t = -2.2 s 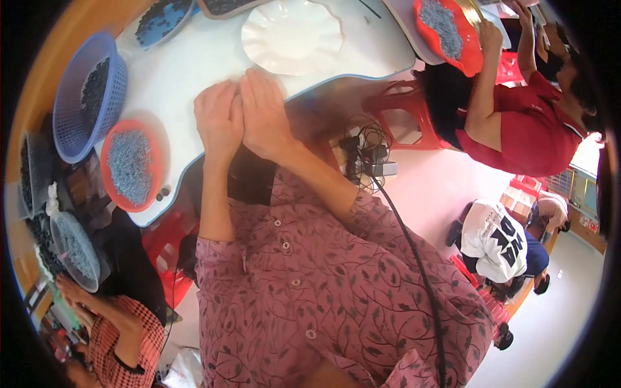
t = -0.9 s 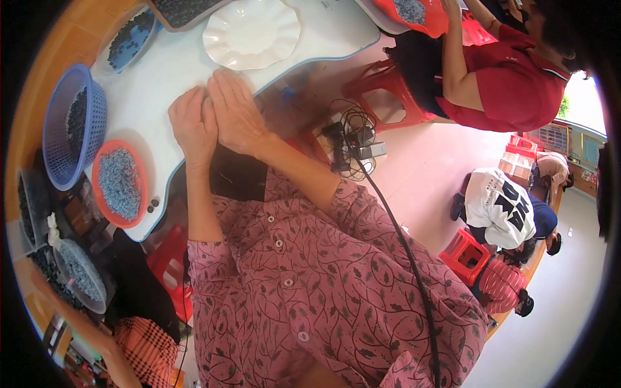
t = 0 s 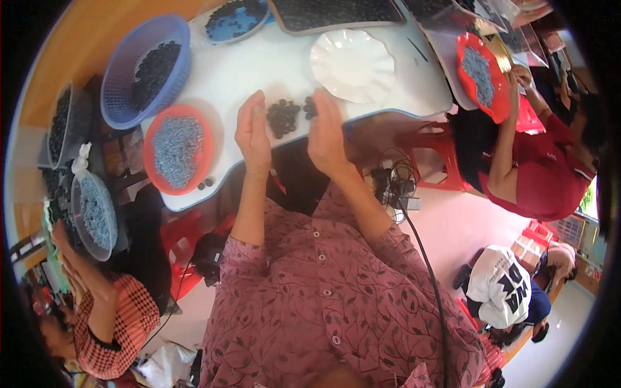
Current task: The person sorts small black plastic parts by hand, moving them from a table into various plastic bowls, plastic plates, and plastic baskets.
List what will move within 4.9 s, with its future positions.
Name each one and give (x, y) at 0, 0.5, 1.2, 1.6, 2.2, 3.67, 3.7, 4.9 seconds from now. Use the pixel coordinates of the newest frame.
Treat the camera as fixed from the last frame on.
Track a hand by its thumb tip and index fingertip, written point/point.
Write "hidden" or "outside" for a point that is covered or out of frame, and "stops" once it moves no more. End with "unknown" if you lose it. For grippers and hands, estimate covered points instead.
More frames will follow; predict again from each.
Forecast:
small round black plastic part: hidden hidden hidden (270, 147) (262, 163) (248, 171) (248, 171) (242, 165)
left hand: (258, 108)/(261, 95) (265, 151)/(259, 140) (285, 141)/(274, 134) (273, 154)/(266, 144) (258, 170)/(258, 156) (237, 175)/(234, 158) (237, 174)/(233, 157) (229, 170)/(226, 152)
right hand: (318, 123)/(319, 94) (316, 126)/(316, 116) (309, 111)/(307, 103) (299, 129)/(297, 121) (270, 159)/(265, 152) (204, 138)/(190, 118) (205, 138)/(190, 117) (208, 137)/(199, 123)

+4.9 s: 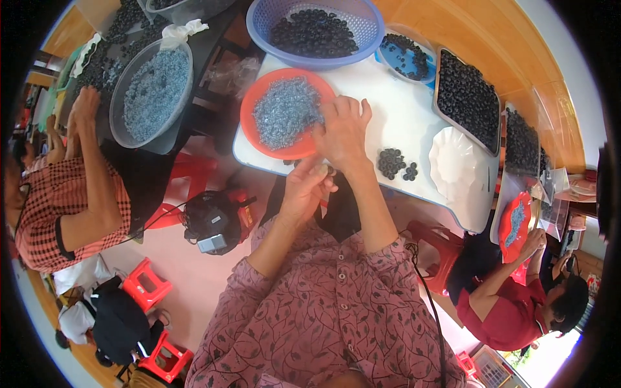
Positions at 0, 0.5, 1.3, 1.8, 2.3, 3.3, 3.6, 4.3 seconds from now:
small round black plastic part: (332, 172) (330, 171) (328, 170) hidden hidden (330, 172) (329, 176) (320, 185)
handful of tiny bluish metal springs: hidden hidden hidden hidden hidden (337, 147) (349, 143) (355, 144)
left hand: (322, 168)/(324, 149) (320, 167)/(325, 151) (321, 166)/(324, 147) (321, 166)/(325, 147) (319, 166)/(323, 151) (322, 171)/(328, 155) (320, 174)/(327, 160) (313, 185)/(319, 172)
right hand: (320, 126)/(323, 108) (310, 132)/(319, 109) (329, 132)/(330, 124) (323, 133)/(325, 118) (317, 131)/(320, 121) (352, 146)/(344, 134) (355, 151)/(356, 146) (379, 133)/(376, 109)

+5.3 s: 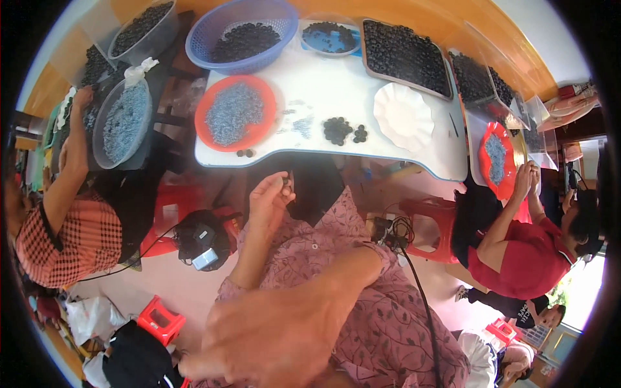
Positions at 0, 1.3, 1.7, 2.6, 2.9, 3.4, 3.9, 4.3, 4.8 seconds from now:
small round black plastic part: (285, 181) (303, 164) (293, 175) (301, 174) (299, 174) (301, 175) (303, 162) (312, 165) (308, 163)
left hand: (279, 179)/(285, 172) (294, 161)/(301, 153) (287, 173)/(294, 169) (296, 171)/(304, 167) (293, 172)/(301, 167) (294, 172)/(302, 168) (294, 160)/(305, 153) (306, 164)/(314, 156) (299, 162)/(311, 155)
right hand: (248, 377)/outside (247, 376)/(202, 378) (286, 214)/(283, 208) (360, 126)/(355, 121) (357, 127)/(350, 121) (355, 126)/(352, 119) (323, 161)/(323, 153) (322, 163)/(323, 153) (320, 165)/(319, 157)

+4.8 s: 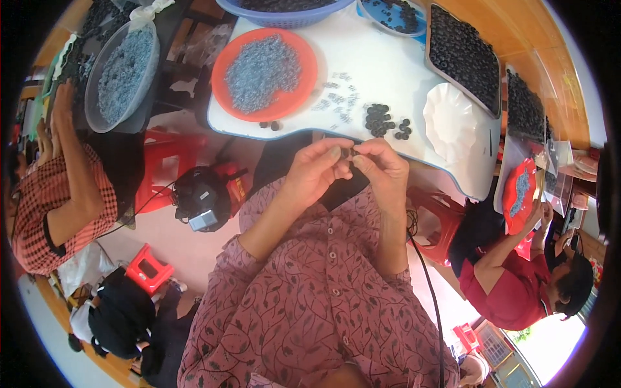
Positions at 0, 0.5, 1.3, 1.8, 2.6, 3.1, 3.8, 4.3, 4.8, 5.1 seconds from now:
small round black plastic part: (344, 153) (336, 154) (320, 147) (324, 145) (327, 151) (333, 155) (342, 158) (339, 158) (337, 154) (339, 152)
left hand: (334, 149)/(349, 144) (327, 151)/(338, 146) (312, 144)/(322, 139) (315, 143)/(323, 137) (317, 149)/(329, 142) (323, 149)/(335, 145) (334, 155)/(345, 154) (334, 151)/(342, 159) (329, 147)/(343, 148) (328, 147)/(343, 141)
right hand: (356, 158)/(358, 149) (357, 148)/(359, 141) (343, 132)/(342, 126) (335, 151)/(333, 142) (338, 154)/(344, 142) (346, 154)/(353, 137) (344, 164)/(349, 128) (350, 159)/(343, 147) (350, 157)/(349, 149) (349, 158)/(349, 150)

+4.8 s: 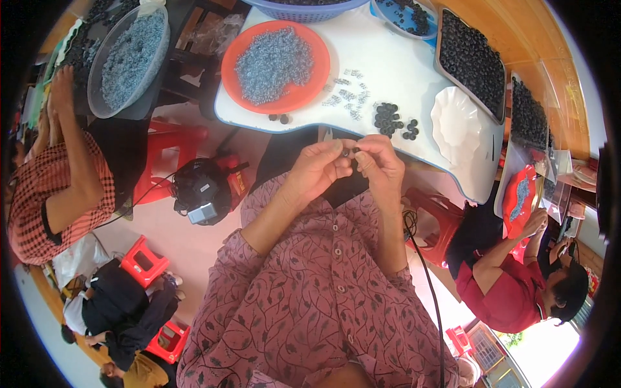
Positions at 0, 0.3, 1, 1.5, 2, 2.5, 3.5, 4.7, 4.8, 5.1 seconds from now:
small round black plastic part: (345, 151) (347, 149) (348, 148) (349, 149) (347, 150) (345, 150) (339, 152) (364, 162) (365, 162) (369, 159)
small round black plastic part: (356, 150) (356, 150) (354, 150) (354, 150) (352, 152) hidden hidden (369, 163) stops
left hand: (337, 143)/(351, 145) (336, 144)/(352, 138) (337, 146)/(347, 139) (339, 147)/(346, 139) (339, 151)/(346, 141) (341, 154)/(343, 143) (331, 147)/(340, 141) (365, 170)/(366, 158) (366, 169)/(368, 158) (367, 163)/(369, 153)
right hand: (358, 154)/(358, 146) (357, 155)/(358, 147) (355, 154)/(356, 146) (353, 155)/(357, 147) (353, 155)/(357, 147) (347, 155)/(350, 149) (356, 158)/(355, 150) (372, 167)/(370, 162) stops

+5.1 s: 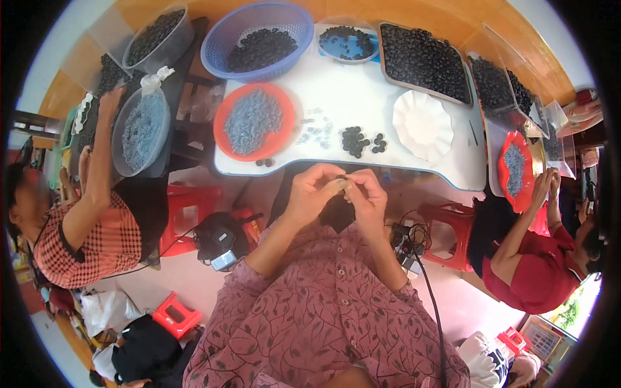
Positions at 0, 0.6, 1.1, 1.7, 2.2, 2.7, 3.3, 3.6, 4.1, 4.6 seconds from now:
small round black plastic part: hidden hidden hidden hidden (345, 139) (314, 149) (311, 154) (319, 157) (325, 161) (330, 173)
small round black plastic part: hidden hidden hidden hidden hidden hidden (355, 131) (328, 154) (327, 159) (333, 170)
left hand: (341, 182)/(342, 173) (259, 68)/(253, 61) (330, 135)/(335, 133) (335, 139)/(344, 134) (339, 140)/(342, 132) (309, 149)/(312, 140) (302, 154)/(312, 144) (309, 157)/(318, 149) (319, 162)/(325, 153) (325, 173)/(330, 165)
right hand: (348, 183)/(345, 180) (344, 176)/(343, 172) (342, 174)/(344, 170) (342, 171)/(343, 168) (343, 167)/(343, 159) (350, 146)/(350, 138) (343, 137)/(343, 131) (331, 158)/(332, 150) (331, 164)/(331, 154) (333, 174)/(336, 169)

